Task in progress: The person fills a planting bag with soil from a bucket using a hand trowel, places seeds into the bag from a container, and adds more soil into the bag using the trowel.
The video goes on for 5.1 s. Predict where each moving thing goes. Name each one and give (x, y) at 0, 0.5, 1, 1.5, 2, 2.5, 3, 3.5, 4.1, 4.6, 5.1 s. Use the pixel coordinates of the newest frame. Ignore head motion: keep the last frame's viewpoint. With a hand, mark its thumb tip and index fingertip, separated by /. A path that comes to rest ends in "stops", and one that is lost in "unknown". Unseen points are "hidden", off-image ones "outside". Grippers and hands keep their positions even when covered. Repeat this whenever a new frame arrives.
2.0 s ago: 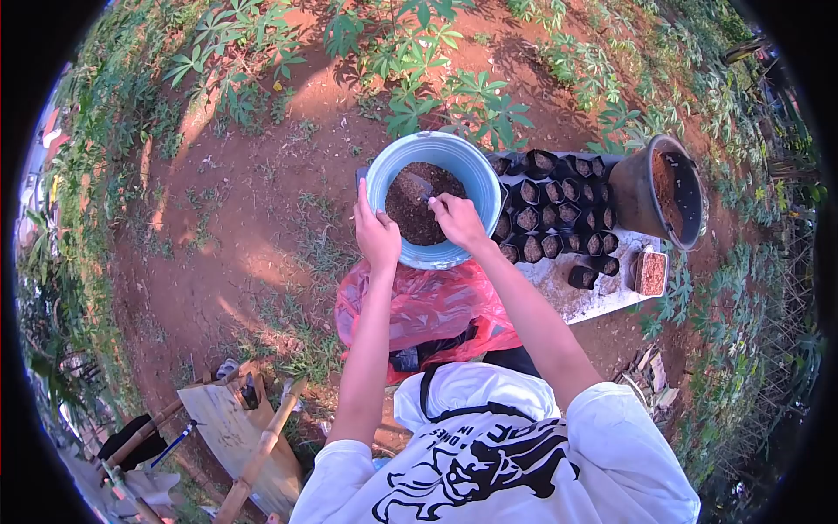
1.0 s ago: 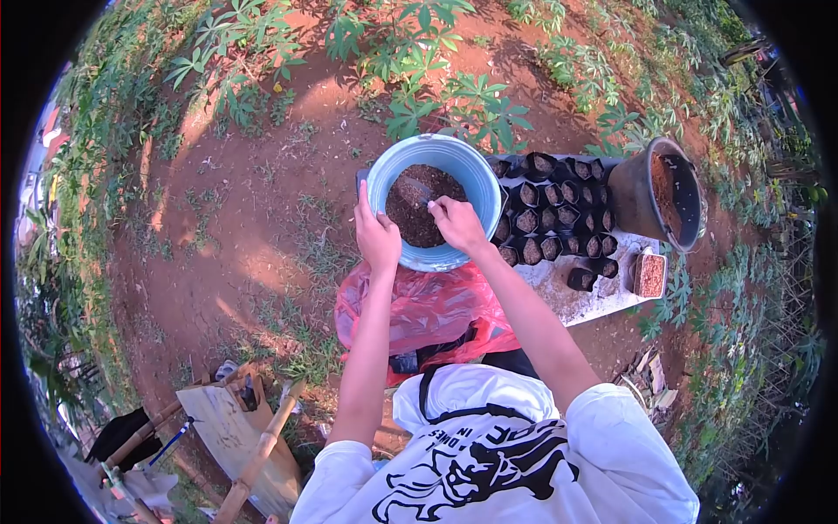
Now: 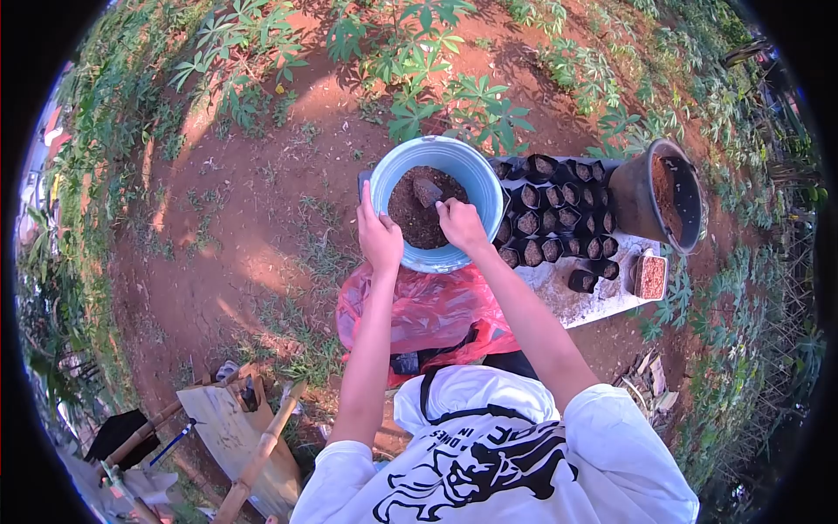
small metal hand trowel: (428, 194) (418, 209) (421, 195) (419, 191) (422, 188) (421, 189) (420, 190) (425, 190) (545, 240) (605, 288) (604, 289)
left hand: (380, 217)/(365, 182) (382, 217)/(365, 181) (382, 214)/(368, 178) (382, 214)/(368, 178) (382, 215)/(368, 178) (383, 215)/(368, 178) (382, 214)/(368, 178) (381, 215)/(366, 178) (406, 229)/(388, 198) (585, 299)/(586, 279) (582, 296)/(581, 270)
right hand: (437, 203)/(444, 210) (422, 215)/(431, 221) (432, 203)/(437, 211) (434, 201)/(439, 210) (436, 198)/(440, 208) (435, 199)/(439, 209) (435, 199)/(439, 209) (442, 200)/(445, 212) (563, 257)/(557, 265) (619, 296)/(613, 301) (617, 292)/(616, 294)

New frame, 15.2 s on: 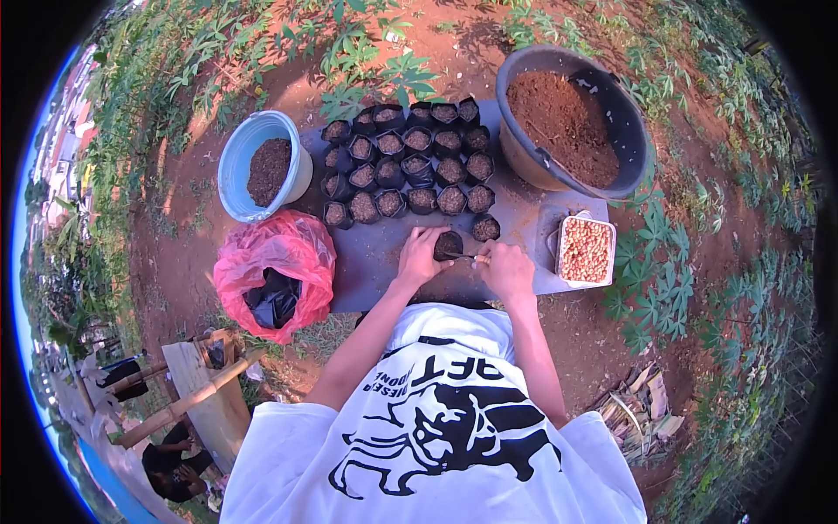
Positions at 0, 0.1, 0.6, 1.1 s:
small black planting bag: (448, 245) (447, 245) (433, 250) (412, 255)
left hand: (449, 265)/(446, 228) (449, 265)/(446, 228) (440, 267)/(432, 234) (422, 271)/(408, 239)

